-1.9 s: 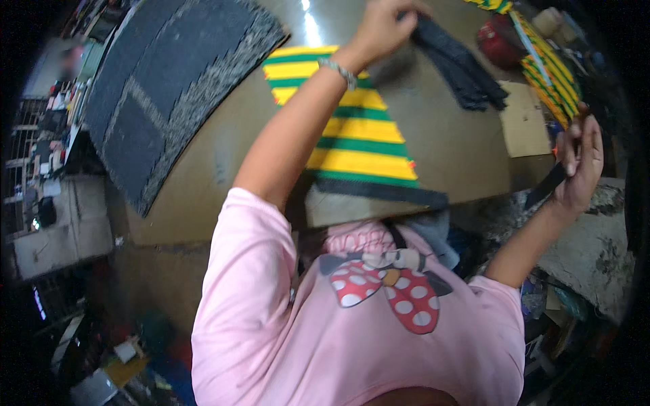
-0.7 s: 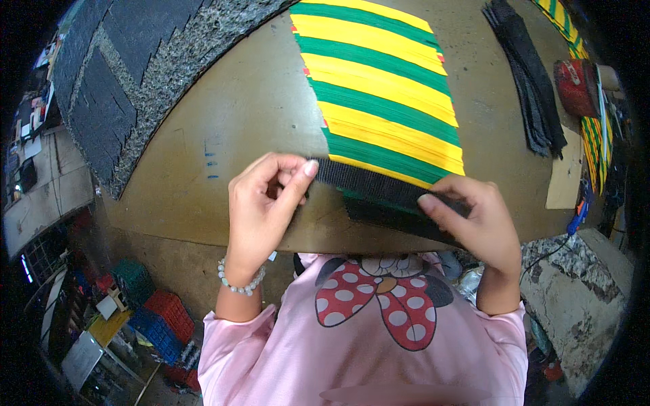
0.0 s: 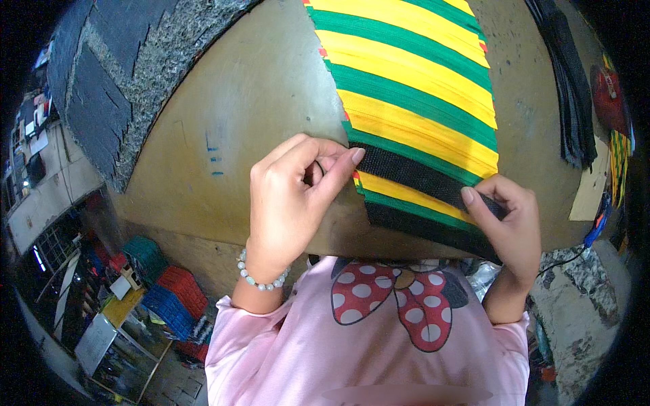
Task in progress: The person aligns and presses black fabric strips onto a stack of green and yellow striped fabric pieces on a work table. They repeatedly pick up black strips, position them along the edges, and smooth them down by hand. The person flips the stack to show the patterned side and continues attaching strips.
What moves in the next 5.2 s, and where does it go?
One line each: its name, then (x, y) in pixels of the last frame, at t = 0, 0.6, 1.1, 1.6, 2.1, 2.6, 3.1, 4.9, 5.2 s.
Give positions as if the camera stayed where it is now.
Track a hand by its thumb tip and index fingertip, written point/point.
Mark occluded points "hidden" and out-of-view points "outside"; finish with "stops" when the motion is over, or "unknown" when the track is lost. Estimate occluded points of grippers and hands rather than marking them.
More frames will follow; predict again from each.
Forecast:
left hand: (352, 155)/(339, 157) (349, 155)/(338, 154) (345, 154)/(334, 156) (340, 150)/(327, 141) (342, 174)/(384, 162) (340, 165)/(383, 161) (339, 167)/(381, 161) (387, 205)/(439, 183) (392, 206)/(439, 176)
right hand: (463, 194)/(473, 204) (461, 191)/(471, 202) (457, 190)/(466, 195) (455, 188)/(464, 191) (452, 184)/(464, 191) (452, 181)/(462, 188) (447, 180)/(459, 183) (477, 194)/(487, 200) (476, 193)/(489, 199)

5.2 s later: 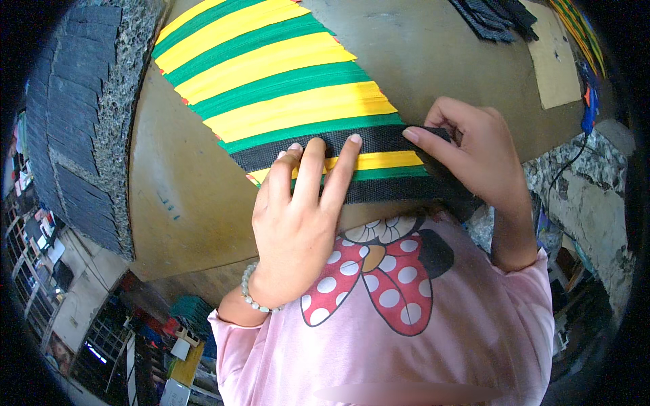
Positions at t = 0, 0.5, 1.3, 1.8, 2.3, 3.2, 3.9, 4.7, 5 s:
green and yellow striped fabric panel: (290, 99) (290, 99) (290, 99) (290, 99) (290, 99) (290, 99) (290, 99) (356, 135) (340, 137)
black fabric strip: (339, 142) (323, 144) (347, 132) (347, 132) (347, 132) (347, 132) (347, 132) (422, 202) (386, 217)
black fabric strip: hidden hidden hidden outside hidden (628, 222) (594, 156) (493, 180) (389, 177)
black fabric strip: hidden hidden hidden hidden outside (230, 83) (163, 206) (168, 198) (168, 198)
left hand: (321, 190)/(350, 138) (364, 180)/(374, 130) outside outside outside (128, 96)/(137, 76) (151, 202)/(120, 214) (404, 236)/(420, 224) (316, 189)/(298, 163)
right hand: (412, 134)/(437, 133) (409, 166)/(398, 128) outside outside unknown

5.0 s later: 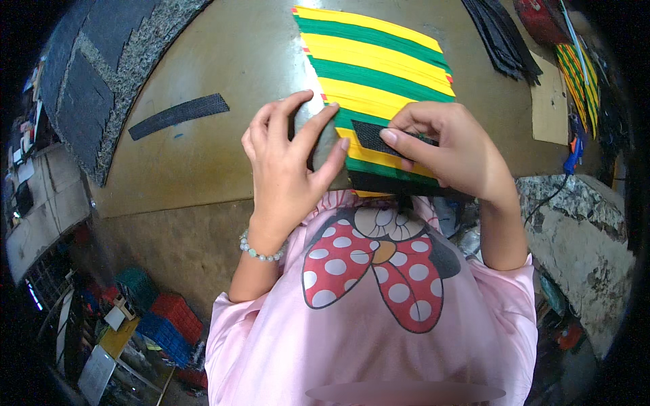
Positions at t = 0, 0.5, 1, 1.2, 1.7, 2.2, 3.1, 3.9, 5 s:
green and yellow striped fabric panel: (378, 101) (383, 101) (386, 103) (387, 104) (387, 104) (387, 104) (383, 107) (381, 114) (371, 115)
black fabric strip: (411, 144) (395, 142) (394, 145) (394, 145) (393, 144) (390, 144) (385, 143) (393, 149) (388, 149)
left hand: (334, 147)/(331, 115) (331, 153)/(334, 115) (323, 141)/(334, 115) (324, 139)/(334, 115) (328, 139)/(333, 115) (334, 136)/(332, 114) (333, 139)/(329, 114) (330, 148)/(354, 140) (328, 146)/(356, 138)
right hand: (385, 140)/(392, 143) (367, 141)/(375, 143) (362, 142)/(370, 144) (365, 142)/(372, 143) (363, 138)/(373, 140) (362, 140)/(373, 141) (360, 139)/(371, 139) (418, 153)/(431, 154) (413, 153)/(426, 153)

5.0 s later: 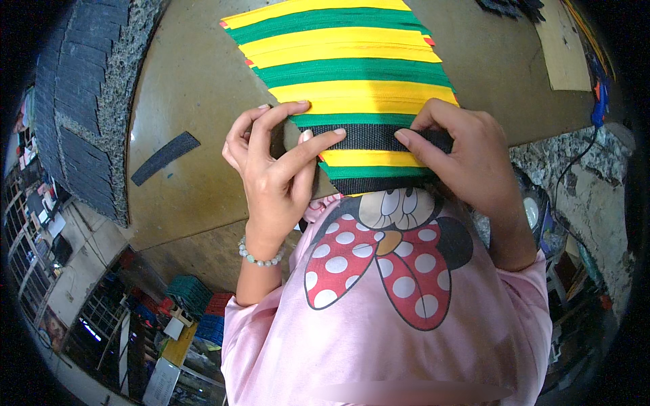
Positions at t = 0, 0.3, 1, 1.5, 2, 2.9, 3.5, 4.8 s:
black fabric strip: (372, 137) (370, 138) (380, 131) (401, 137) (401, 139) (426, 142) (428, 140) (346, 136)
black fabric strip: (165, 156) (165, 156) (165, 156) (165, 156) (165, 156) (165, 156) (165, 156) (282, 182)
left hand: (307, 149)/(333, 134) (309, 147)/(335, 134) (363, 168)/(389, 138) (370, 167)/(391, 138) (368, 166)/(388, 139) (390, 169)/(418, 137) (394, 171)/(421, 137) (318, 174)/(307, 156)
right hand: (402, 135)/(420, 130) (403, 136)/(421, 131) (398, 137)/(420, 130) (439, 134)/(456, 132) (436, 137)/(453, 135) (469, 145)/(486, 149) (480, 151)/(492, 135) (368, 203)/(355, 122)

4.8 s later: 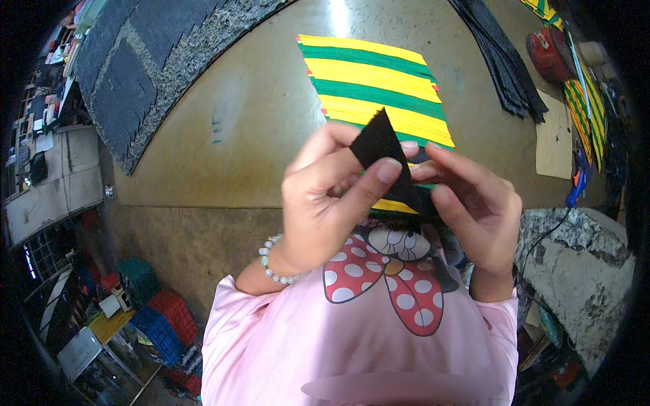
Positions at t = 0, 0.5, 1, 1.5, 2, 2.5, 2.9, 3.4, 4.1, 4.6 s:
green and yellow striped fabric panel: (376, 110) (387, 137) (386, 145) (384, 146) (381, 141) (381, 141) (378, 134) (380, 135) (380, 137) (382, 141)
black fabric strip: (418, 155) (414, 177) (396, 197) stops
black fabric strip: (388, 162) (520, 184) (459, 158) (452, 180) (444, 174) (379, 153) (373, 144) (374, 142) (375, 143) (388, 153)
left hand: (403, 169)/(395, 158) (384, 205)/(398, 177) (331, 170)/(327, 145) (343, 183)/(337, 136) (302, 177)/(295, 186) (300, 145)/(290, 125) (322, 149)/(329, 126) (328, 143)/(328, 127) (332, 143)/(331, 121) (329, 150)/(351, 146)
right hand: (419, 201)/(425, 150) (519, 180)/(514, 171) (460, 142)/(457, 145) (447, 163)/(446, 170) (441, 154)/(439, 164) (381, 150)/(388, 159) (360, 143)/(371, 153) (362, 146)/(372, 155) (357, 146)/(369, 154) (413, 162)/(426, 167)

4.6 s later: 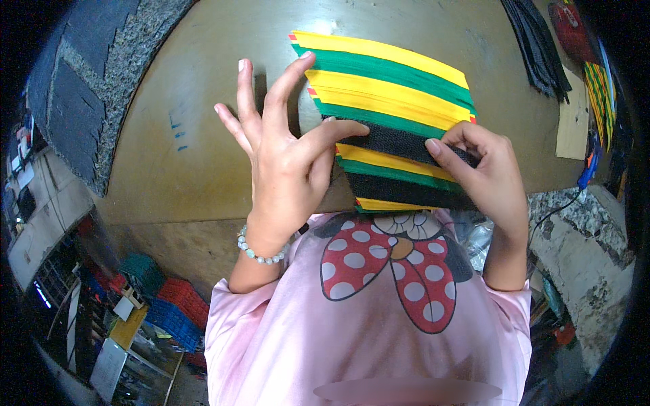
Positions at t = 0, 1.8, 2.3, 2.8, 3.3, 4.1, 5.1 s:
left hand: (323, 137)/(351, 130) (354, 175)/(376, 129) (348, 165)/(376, 130) (384, 171)/(407, 146) (380, 174)/(416, 142) (404, 176)/(433, 145) (406, 173)/(440, 145)
right hand: (428, 145)/(442, 148) (424, 145)/(439, 149) (423, 141)/(440, 144) (437, 143)/(456, 148) (457, 154)/(468, 157) (454, 148)/(470, 150) (471, 163)/(483, 146)

